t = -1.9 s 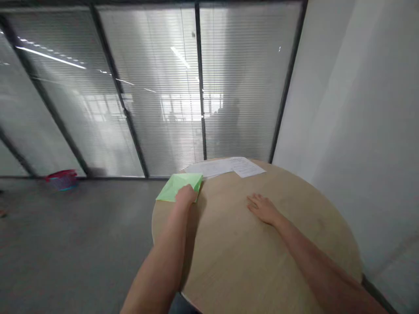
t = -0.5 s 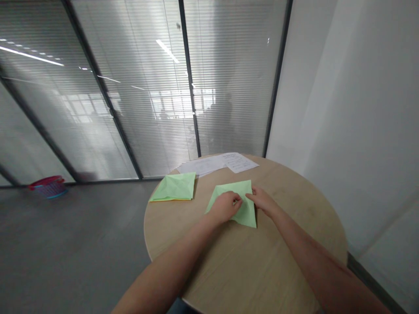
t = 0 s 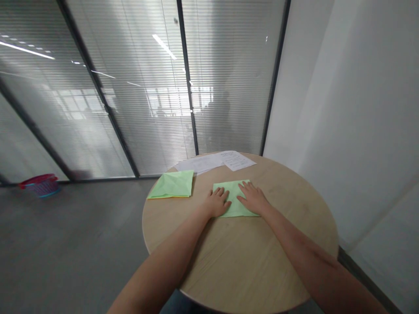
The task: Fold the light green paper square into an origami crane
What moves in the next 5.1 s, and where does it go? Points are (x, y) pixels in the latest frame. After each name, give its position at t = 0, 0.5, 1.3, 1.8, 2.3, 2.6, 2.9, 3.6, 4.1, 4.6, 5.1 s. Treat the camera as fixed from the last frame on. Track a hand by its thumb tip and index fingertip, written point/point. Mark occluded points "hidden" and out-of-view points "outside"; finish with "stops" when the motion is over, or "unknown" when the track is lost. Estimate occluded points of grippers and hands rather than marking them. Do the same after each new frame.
left hand: (230, 201)/(229, 192) (225, 197)/(220, 188) (214, 193)/(212, 186) (212, 193)/(211, 190) (211, 190)/(210, 193) (211, 192)/(211, 192) (210, 192)/(211, 193) (212, 192)/(213, 191) (210, 188)/(209, 186) (212, 191)/(211, 197) (217, 188)/(213, 192)
right hand: (240, 196)/(240, 185) (243, 195)/(245, 187) (253, 189)/(255, 184) (252, 190)/(255, 185) (257, 188)/(258, 183) (254, 189)/(253, 188) (253, 191)/(251, 189) (251, 192)/(250, 189) (252, 189)/(252, 187) (250, 193)/(252, 195) (251, 191)/(251, 191)

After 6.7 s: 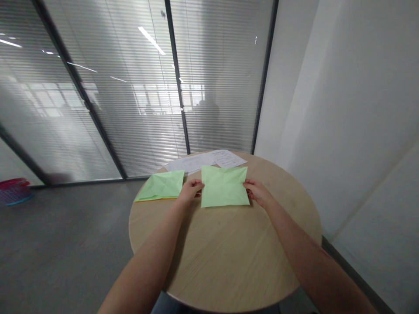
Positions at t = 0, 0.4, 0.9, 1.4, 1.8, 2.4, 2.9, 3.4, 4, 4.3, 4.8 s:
light green paper square: (225, 187) (224, 191) (225, 195) (225, 197) (227, 200) (226, 202) (226, 201) (224, 198) (223, 195) (219, 202) (218, 204)
left hand: (206, 186)/(201, 186) (205, 186)/(201, 186) (203, 189)/(203, 187) (203, 189)/(204, 189) (213, 191)/(217, 190) (219, 201)/(217, 191) (216, 201)/(215, 194) (211, 190)/(213, 185) (210, 186)/(211, 186) (214, 190)/(216, 192) (214, 193)/(216, 194)

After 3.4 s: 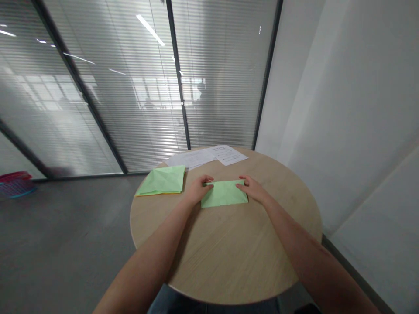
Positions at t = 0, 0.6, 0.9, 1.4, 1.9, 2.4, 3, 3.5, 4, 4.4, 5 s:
light green paper square: (225, 194) (223, 191) (219, 198) (218, 200) (216, 204) (216, 206) (214, 203) (213, 202) (214, 210) (215, 204) (216, 197)
left hand: (212, 186)/(213, 181) (211, 181)/(211, 182) (214, 186)/(216, 187) (215, 189)/(216, 190) (218, 188)/(214, 196) (218, 191)/(211, 198) (217, 189)/(210, 197) (210, 181)/(211, 185) (221, 192)/(220, 196) (212, 186)/(212, 191) (212, 183)/(213, 187)
right hand: (235, 186)/(237, 178) (234, 188)/(234, 186) (232, 192)/(232, 193) (232, 192)/(229, 191) (237, 195)/(226, 192) (233, 191)/(229, 193) (232, 196)/(236, 200) (233, 193)/(237, 199) (231, 195)/(235, 201) (234, 192)/(238, 197) (236, 186)/(238, 190)

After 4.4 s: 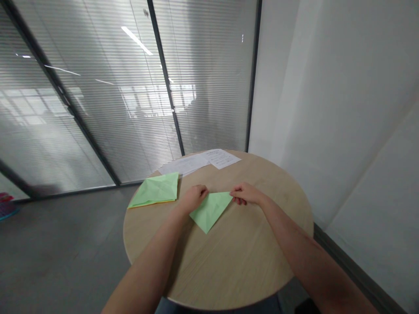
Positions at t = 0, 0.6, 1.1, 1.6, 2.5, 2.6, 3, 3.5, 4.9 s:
light green paper square: (211, 209) (212, 202) (217, 186) (209, 180) (225, 202) (226, 201) (222, 199) (219, 200) (225, 198)
left hand: (207, 191)/(207, 196) (207, 188)/(208, 192) (208, 184)/(210, 187) (206, 183)/(210, 185) (216, 199)/(218, 192) (216, 200)/(219, 197) (217, 201)/(219, 193) (205, 205)/(209, 204) (213, 202)/(209, 201)
right hand: (229, 195)/(233, 200) (231, 190)/(233, 193) (235, 181)/(234, 184) (219, 198)/(218, 198) (230, 193)/(227, 189) (230, 193)/(227, 189) (225, 198)/(220, 194) (225, 198)/(219, 193) (233, 193)/(236, 189)

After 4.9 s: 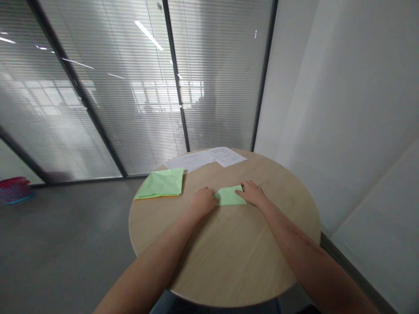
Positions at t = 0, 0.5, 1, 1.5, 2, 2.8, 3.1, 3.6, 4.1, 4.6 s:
light green paper square: (228, 196) (223, 196) (216, 196) (217, 196) (220, 200) (210, 190) (219, 200) stops
left hand: (216, 199)/(213, 198) (217, 191)/(217, 192) (215, 184)/(215, 190) (218, 185)/(214, 193) (220, 189)/(218, 195) (210, 178)/(206, 184) (219, 186)/(216, 190) (219, 185)/(219, 194) (220, 186)/(220, 190) (222, 188)/(221, 193)
right hand: (236, 191)/(240, 188) (231, 189)/(231, 186) (226, 201)/(224, 196) (227, 196)/(225, 194) (226, 194)/(227, 195) (240, 194)/(244, 197) (231, 191)/(230, 194) (224, 198)/(231, 203) stops

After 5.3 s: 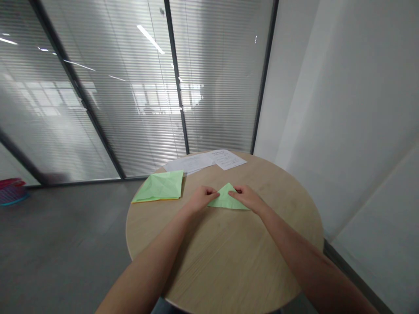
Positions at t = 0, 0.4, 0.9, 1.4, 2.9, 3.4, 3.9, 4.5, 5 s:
light green paper square: (227, 198) (232, 197) (238, 196) (236, 202) (230, 189) (225, 186) (222, 190) (219, 198) (220, 193)
left hand: (221, 194)/(215, 202) (222, 197)/(216, 204) (222, 197)/(227, 190) (227, 204)/(233, 195) (222, 201)/(227, 185) (218, 195)/(218, 178) (216, 190)/(223, 183) (210, 193)/(218, 187) (209, 192)/(218, 182)
right hand: (228, 193)/(226, 195) (232, 187)/(233, 192) (236, 184)/(235, 188) (231, 190)/(229, 192) (224, 196)/(221, 191) (222, 196)/(220, 189) unknown

